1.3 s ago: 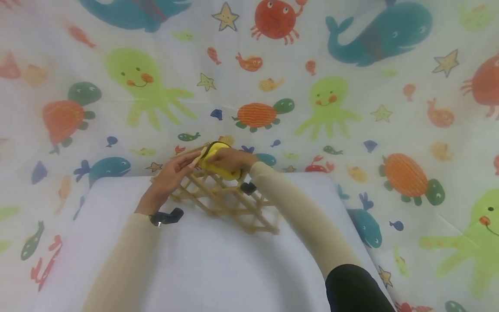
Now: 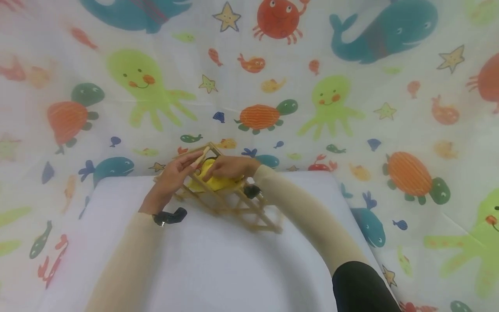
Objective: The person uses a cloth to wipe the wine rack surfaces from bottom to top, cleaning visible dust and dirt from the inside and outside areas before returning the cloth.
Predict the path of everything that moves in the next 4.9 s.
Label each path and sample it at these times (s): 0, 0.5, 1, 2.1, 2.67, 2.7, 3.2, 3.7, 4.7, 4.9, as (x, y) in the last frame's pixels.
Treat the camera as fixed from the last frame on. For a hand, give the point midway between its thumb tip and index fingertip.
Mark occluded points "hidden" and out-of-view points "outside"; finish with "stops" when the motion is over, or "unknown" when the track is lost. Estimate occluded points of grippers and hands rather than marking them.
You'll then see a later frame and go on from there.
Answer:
yellow cloth with dark trim: (216, 177) (226, 149) (264, 150) (273, 189) (267, 190) (265, 189) (262, 189) (259, 189) (240, 189) (239, 188)
right hand: (203, 176) (235, 137) (275, 144) (272, 176) (263, 182) (261, 181) (262, 182) (258, 180) (240, 187) (239, 188)

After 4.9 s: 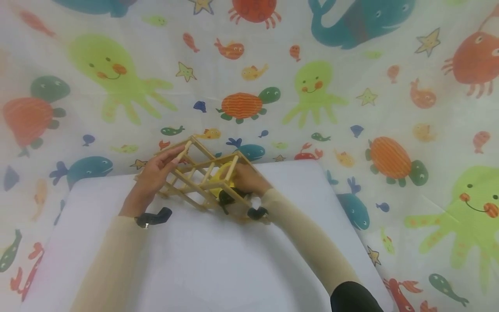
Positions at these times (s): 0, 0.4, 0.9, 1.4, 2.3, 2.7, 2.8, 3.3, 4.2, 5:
yellow cloth with dark trim: (223, 180) (222, 189) (222, 183) (220, 176) (223, 183) (225, 182) (226, 182) (235, 179) (269, 167) (266, 176)
right hand: (223, 180) (219, 186) (220, 182) (216, 177) (222, 180) (228, 185) (229, 186) (239, 173) (277, 158) (256, 186)

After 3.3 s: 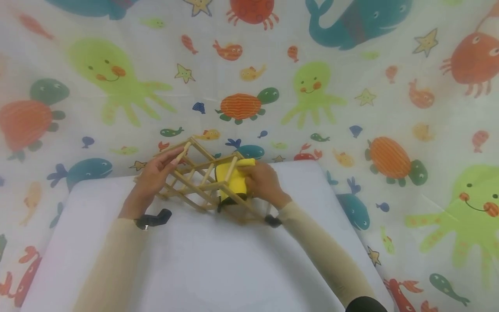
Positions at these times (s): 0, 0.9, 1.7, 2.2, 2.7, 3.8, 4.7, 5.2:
yellow cloth with dark trim: (233, 179) (268, 167) (265, 176) (265, 191) (263, 187) (264, 189) (265, 192) (264, 193)
right hand: (238, 173) (276, 158) (254, 186) (262, 190) (258, 187) (263, 183) (260, 185) (260, 189)

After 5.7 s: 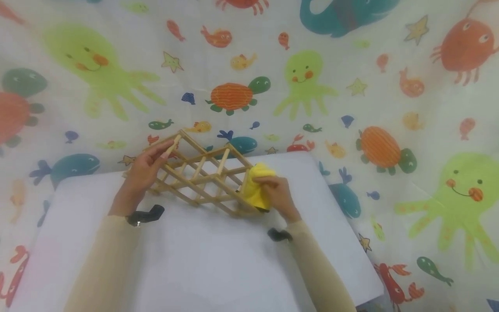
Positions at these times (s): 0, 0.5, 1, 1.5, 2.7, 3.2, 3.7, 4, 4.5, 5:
yellow cloth with dark trim: (257, 185) (254, 187) (239, 190) (238, 191) (234, 194) (233, 195) (237, 191) (237, 192) (234, 195) (235, 195)
right hand: (255, 183) (247, 187) (232, 189) (233, 188) (227, 190) (229, 195) (237, 183) (239, 184) (237, 190) (235, 191)

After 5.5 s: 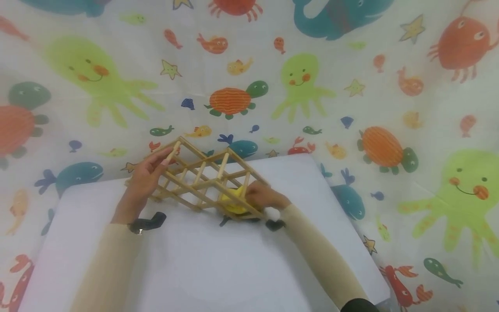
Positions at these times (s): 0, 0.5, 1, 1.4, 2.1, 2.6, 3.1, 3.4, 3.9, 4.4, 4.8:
yellow cloth with dark trim: (234, 201) (260, 188) (286, 168) (267, 185) (262, 195) (267, 186) (237, 147) (231, 154) (243, 167) (246, 146) (254, 173)
right hand: (238, 201) (266, 180) (289, 169) (260, 195) (255, 200) (264, 179) (237, 142) (229, 145) (247, 160) (251, 140) (256, 165)

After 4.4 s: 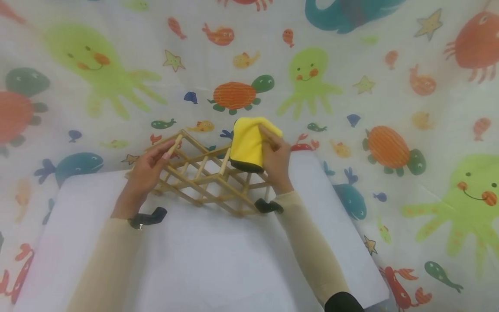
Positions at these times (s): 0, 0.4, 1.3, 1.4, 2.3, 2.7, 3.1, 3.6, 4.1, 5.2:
yellow cloth with dark trim: (250, 143) (257, 170) (284, 192) (286, 188) (279, 184) (278, 185) (279, 189) (279, 192) (277, 192) (264, 191)
wooden lattice wine rack: (203, 179) (202, 178) (205, 179) (206, 179) (204, 182) (205, 182) (207, 181) (211, 181) (214, 182) (221, 188)
left hand: (167, 146) (166, 146) (168, 157) (170, 159) (188, 172) (184, 170) (187, 169) (194, 170) (206, 172) (184, 183)
right hand: (255, 136) (259, 162) (291, 184) (292, 181) (285, 178) (283, 181) (284, 184) (286, 186) (284, 187) (269, 186)

